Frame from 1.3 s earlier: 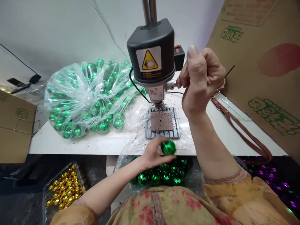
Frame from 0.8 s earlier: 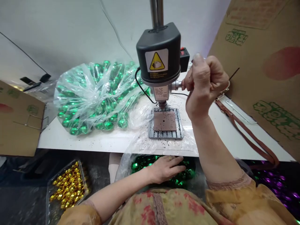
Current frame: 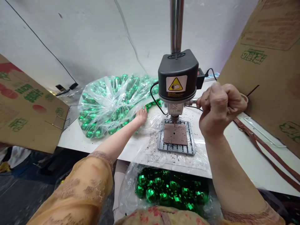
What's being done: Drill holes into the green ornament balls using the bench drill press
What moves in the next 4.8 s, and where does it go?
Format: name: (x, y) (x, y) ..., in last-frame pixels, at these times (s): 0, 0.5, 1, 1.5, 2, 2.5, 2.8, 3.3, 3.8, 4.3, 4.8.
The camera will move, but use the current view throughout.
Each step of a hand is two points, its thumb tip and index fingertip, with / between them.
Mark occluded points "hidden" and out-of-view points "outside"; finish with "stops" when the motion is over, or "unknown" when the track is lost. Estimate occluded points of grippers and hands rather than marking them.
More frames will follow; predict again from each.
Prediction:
green faceted ornament ball: hidden (153, 114) (170, 128) (173, 130) (174, 131) (174, 131) (174, 130) (174, 130) (173, 131) (200, 189) hidden
drill press feed lever: (202, 103) (202, 102) (205, 102) (206, 103) (205, 104) (204, 107) (204, 108) (203, 110) (204, 105) (209, 103) (208, 103)
left hand: (147, 114)/(145, 106) (154, 112)/(155, 109) (172, 129)/(170, 121) (178, 133)/(174, 123) (178, 134)/(174, 124) (177, 134)/(173, 124) (177, 134)/(173, 124) (178, 134)/(174, 124) (178, 134)/(173, 124) (199, 203)/(207, 191) (189, 190)/(200, 191)
right hand: (212, 85)/(211, 108) (213, 85)/(212, 108) (214, 85)/(211, 108) (213, 85)/(210, 108) (213, 91)/(211, 112) (209, 104)/(208, 120) (207, 107)/(207, 122) (204, 110)/(208, 126) (209, 99)/(209, 119) (221, 85)/(216, 99) (217, 82)/(215, 102)

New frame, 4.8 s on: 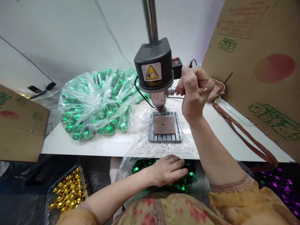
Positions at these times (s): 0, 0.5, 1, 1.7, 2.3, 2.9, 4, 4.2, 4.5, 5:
green faceted ornament ball: hidden hidden hidden (152, 119) (158, 120) (162, 122) stops
drill press feed lever: (181, 90) (179, 90) (179, 90) (180, 89) (181, 90) (180, 90) (181, 96) (181, 97) (181, 99) (180, 91)
left hand: (178, 172)/(187, 172) (136, 118)/(136, 118) (133, 111)/(133, 107) (150, 113)/(154, 113) (160, 123)/(157, 115) (167, 126)/(163, 115) stops
right hand: (184, 67)/(189, 88) (183, 68)/(186, 92) (183, 70)/(186, 93) (184, 71)/(185, 93) (184, 73)/(185, 94) (184, 72)/(185, 94) (181, 95)/(185, 110) (181, 97)/(186, 112) (180, 99)/(186, 113) (181, 78)/(185, 99)

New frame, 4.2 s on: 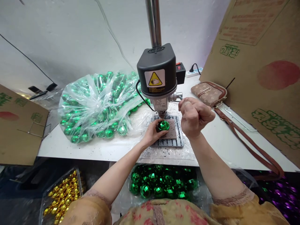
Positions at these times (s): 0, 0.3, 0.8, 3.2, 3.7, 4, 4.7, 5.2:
clear plastic bag of green balls: (97, 107) (97, 107) (97, 107) (110, 103) (104, 106) (102, 106) (100, 113) (102, 110)
drill press feed lever: (185, 104) (185, 106) (184, 99) (179, 97) (178, 99) (178, 99) (178, 102) (179, 104)
left hand: (168, 131)/(164, 120) (168, 131)/(164, 120) (168, 130)/(163, 120) (63, 88)/(64, 94) (146, 117)/(142, 114) (134, 117)/(136, 118) (123, 135)/(130, 129) (142, 125)/(141, 122)
right hand: (185, 105)/(190, 119) (184, 106)/(190, 121) (186, 86)/(189, 106) (189, 84)/(191, 105) (188, 84)/(190, 106) (188, 84)/(190, 105) (190, 84)/(191, 105) (189, 84)/(193, 104)

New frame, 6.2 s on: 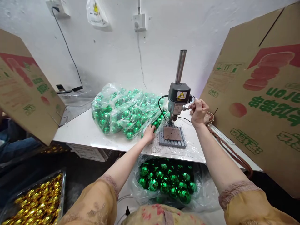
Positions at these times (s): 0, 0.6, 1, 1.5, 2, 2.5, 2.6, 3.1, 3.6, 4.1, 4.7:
green faceted ornament ball: hidden (158, 123) (166, 126) (170, 128) (172, 128) stops
left hand: (154, 131)/(156, 130) (160, 127)/(161, 126) (167, 124)/(165, 123) (171, 127)/(169, 123) (173, 129)/(171, 124) (174, 132)/(171, 125) stops
right hand: (196, 96)/(196, 107) (196, 97)/(195, 108) (197, 98)/(195, 108) (197, 98)/(196, 109) (197, 98)/(196, 109) (197, 97)/(196, 109) (197, 94)/(197, 106) (195, 93)/(197, 104) (194, 103)/(196, 112) (193, 106)/(196, 115) (192, 111)/(195, 119)

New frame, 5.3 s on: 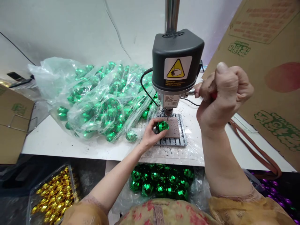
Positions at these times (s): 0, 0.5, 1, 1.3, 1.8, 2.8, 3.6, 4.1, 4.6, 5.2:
green faceted ornament ball: hidden hidden (147, 111) (158, 119) (164, 123) (169, 124) (168, 124) (168, 124) (167, 124) (150, 200)
drill press feed lever: (203, 92) (202, 93) (203, 94) (204, 93) (205, 93) (205, 88) (200, 100) (198, 103) (203, 93) (201, 94)
left hand: (167, 132)/(163, 123) (153, 117)/(156, 116) (152, 113)/(149, 107) (153, 116)/(155, 112) (164, 126)/(162, 117) (171, 128)/(166, 119) (171, 128)/(166, 119) (171, 128)/(166, 119) (170, 128)/(165, 120) (136, 139)/(142, 129)
right hand: (219, 64)/(220, 93) (220, 69)/(215, 96) (223, 70)/(214, 99) (225, 72)/(214, 99) (221, 73)/(211, 100) (227, 52)/(218, 88) (209, 96)/(209, 117) (203, 106)/(207, 122) (214, 76)/(212, 103) (218, 72)/(213, 97)

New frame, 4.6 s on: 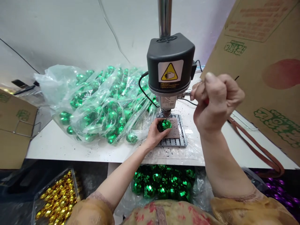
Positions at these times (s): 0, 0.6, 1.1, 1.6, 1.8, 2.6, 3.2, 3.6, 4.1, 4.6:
green faceted ornament ball: (165, 125) (150, 200) stops
green faceted ornament ball: (132, 137) hidden hidden (132, 132) (132, 132) (130, 133) (135, 131) (138, 129) (140, 124) (158, 120)
left hand: (170, 128)/(165, 121) (137, 141)/(142, 130) (141, 135)/(136, 134) (127, 132)/(137, 130) unknown
right hand: (206, 78)/(206, 103) (210, 74)/(207, 98) (210, 79)/(207, 103) (210, 83)/(209, 105) (210, 84)/(207, 105) (210, 85)/(203, 106) (209, 87)/(205, 107) stops

